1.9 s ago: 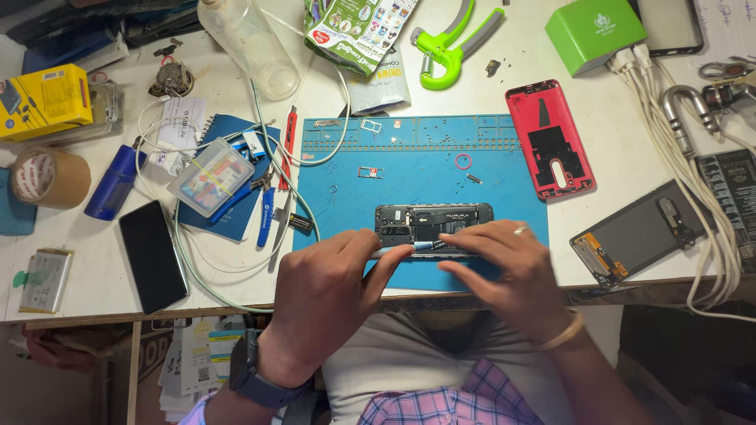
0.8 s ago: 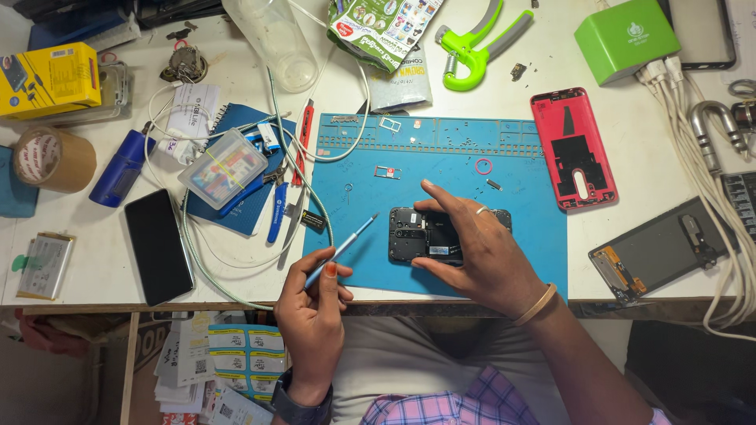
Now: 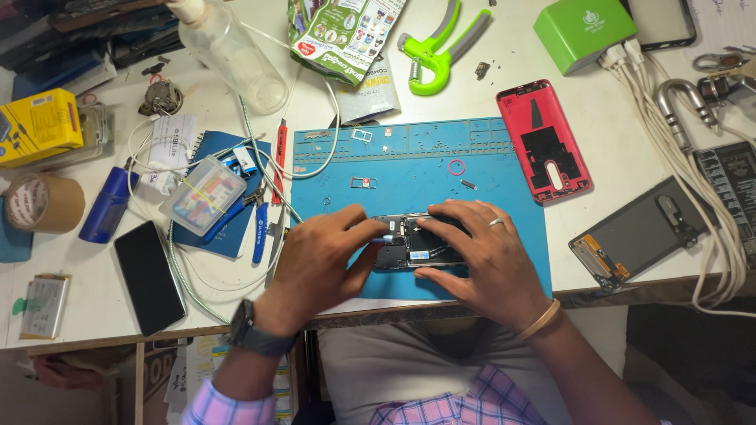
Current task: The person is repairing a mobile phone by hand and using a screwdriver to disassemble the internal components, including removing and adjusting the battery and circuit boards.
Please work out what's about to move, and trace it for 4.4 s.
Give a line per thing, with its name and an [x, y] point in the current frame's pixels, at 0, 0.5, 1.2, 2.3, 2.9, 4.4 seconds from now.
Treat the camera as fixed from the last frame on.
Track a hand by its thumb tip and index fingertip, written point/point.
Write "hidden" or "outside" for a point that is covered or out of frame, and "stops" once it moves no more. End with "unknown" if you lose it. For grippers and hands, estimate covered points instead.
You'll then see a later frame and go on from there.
light blue screwdriver: [380, 240] [409, 218] hidden [376, 226] [376, 228] [392, 251]
black motherboard cover: [390, 249] [392, 251] [391, 252] [381, 246] [377, 249] [328, 225]
left hand: [372, 250]/[380, 235] [376, 229]/[405, 226] [402, 224]/[419, 225] [389, 277]/[383, 208] [390, 273]/[384, 217] [394, 258]/[392, 248]
right hand: [419, 275]/[421, 218] [421, 275]/[424, 220] [423, 274]/[428, 218] [417, 273]/[424, 213] [417, 273]/[424, 214] [451, 272]/[468, 202]

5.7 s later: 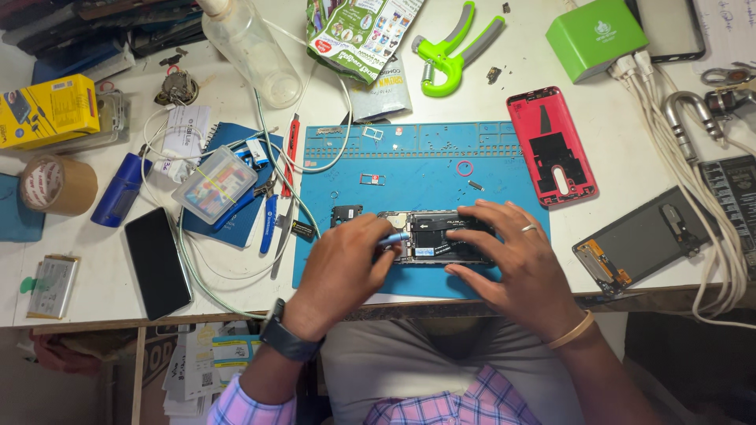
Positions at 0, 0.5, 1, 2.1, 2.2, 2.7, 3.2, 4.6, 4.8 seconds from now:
light blue screwdriver: [389, 240] [410, 246] [414, 232] [361, 212] [352, 201] [330, 185] [314, 210] stops
left hand: [396, 249]/[389, 241] [406, 257]/[399, 249] [407, 244]/[398, 239] [369, 215]/[368, 200] [354, 212]/[353, 193] [334, 198]/[330, 181] [410, 229]/[404, 226] [413, 250]/[412, 238] [412, 255]/[409, 248]
right hand: [450, 273]/[452, 234] [440, 271]/[443, 243] [439, 270]/[444, 244] [490, 233]/[500, 226] [491, 235]/[498, 226] [479, 238]/[482, 230] [477, 240]/[482, 226] [470, 256]/[490, 231] [470, 270]/[491, 233]

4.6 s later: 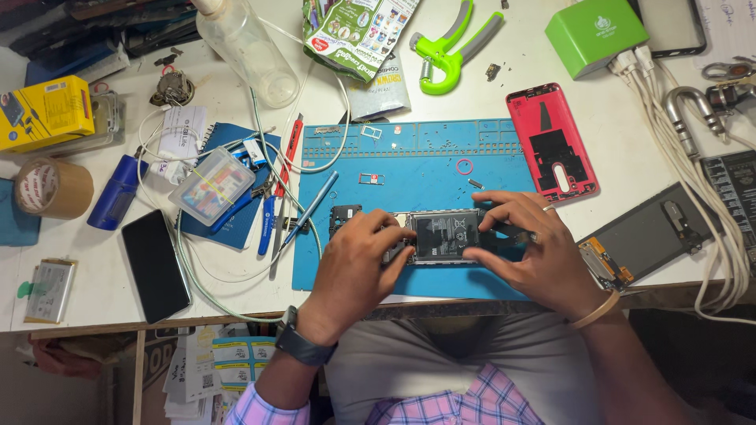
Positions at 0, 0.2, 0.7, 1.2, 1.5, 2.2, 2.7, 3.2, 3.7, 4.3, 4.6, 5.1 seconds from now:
worn black phone battery: [446, 236] [446, 235] [448, 232] [448, 230] [343, 166] [315, 153] stops
black phone battery with hologram sticker: hidden hidden hidden hidden hidden hidden hidden hidden hidden [516, 287] [379, 218] [380, 219]
left hand: [411, 249]/[411, 238] [411, 254]/[407, 247] [415, 248]/[405, 246] [432, 244]/[434, 218] [325, 182]/[310, 153] [385, 239]/[380, 219] [486, 264]/[492, 221] [538, 283]/[562, 281] outside [461, 299]/[468, 279] [374, 243]/[363, 235] [369, 238]/[359, 207]
right hand: [469, 255]/[489, 230] [468, 269]/[490, 232] [465, 267]/[489, 230] [466, 267]/[487, 227] [465, 267]/[484, 229] [479, 232]/[482, 217] [477, 238]/[483, 214] [507, 244]/[506, 223] [482, 221]/[480, 209] [482, 230]/[477, 212] [462, 249]/[475, 229] [462, 282]/[473, 253]

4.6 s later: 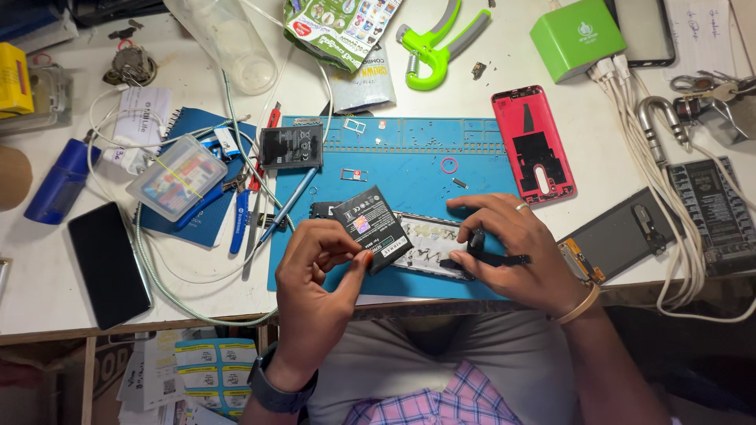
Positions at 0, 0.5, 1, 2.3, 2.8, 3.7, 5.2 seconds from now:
black phone battery with hologram sticker: [372, 228] [370, 227] [400, 236] [443, 240] [443, 238] [437, 238] [432, 235]
left hand: [367, 254]/[356, 247] [358, 247]/[348, 215] [380, 223]/[403, 203] [434, 288]/[442, 253] [458, 285]/[450, 244] [391, 257]/[393, 245] [382, 274]/[398, 244]
right hand: [454, 258]/[469, 239] [454, 292]/[467, 264] [474, 267]/[471, 250] [489, 263]/[487, 253] [478, 267]/[474, 217] [447, 270]/[438, 248] [421, 272]/[412, 256]

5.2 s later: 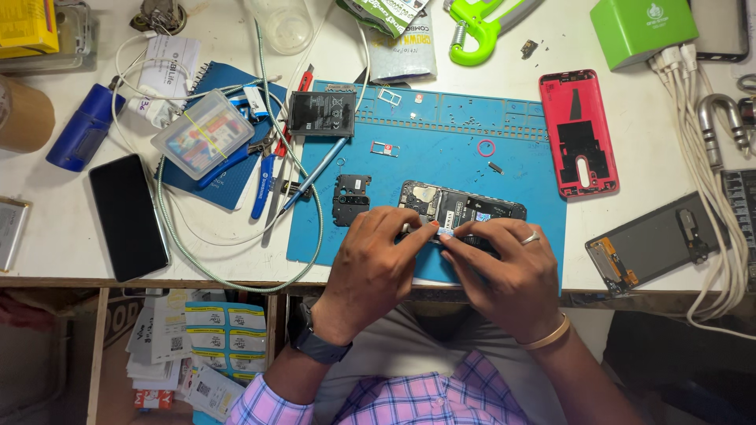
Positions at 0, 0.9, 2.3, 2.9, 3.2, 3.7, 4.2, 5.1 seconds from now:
left hand: [411, 252]/[432, 223] [406, 246]/[427, 218] [400, 240]/[427, 216] [412, 238]/[423, 215] [408, 238]/[423, 218] [419, 248]/[428, 205] [422, 257]/[428, 221] [418, 253]/[434, 221]

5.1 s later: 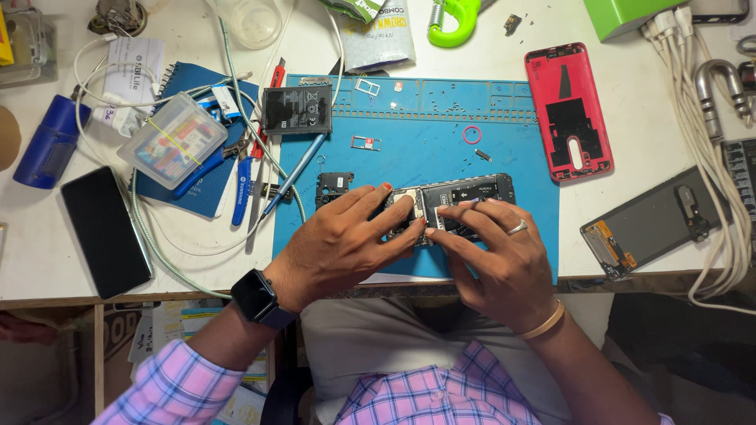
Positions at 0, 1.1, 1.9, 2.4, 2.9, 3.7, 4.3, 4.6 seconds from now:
left hand: [406, 250]/[419, 216] [392, 248]/[415, 221] [386, 249]/[414, 222] [406, 248]/[405, 233] [385, 247]/[404, 220] [392, 251]/[405, 220] [381, 246]/[403, 214] [380, 248]/[402, 218]
right hand: [454, 250]/[433, 230] [451, 232]/[444, 220] [447, 245]/[428, 224] [447, 242]/[427, 223] [448, 247]/[425, 223] stops

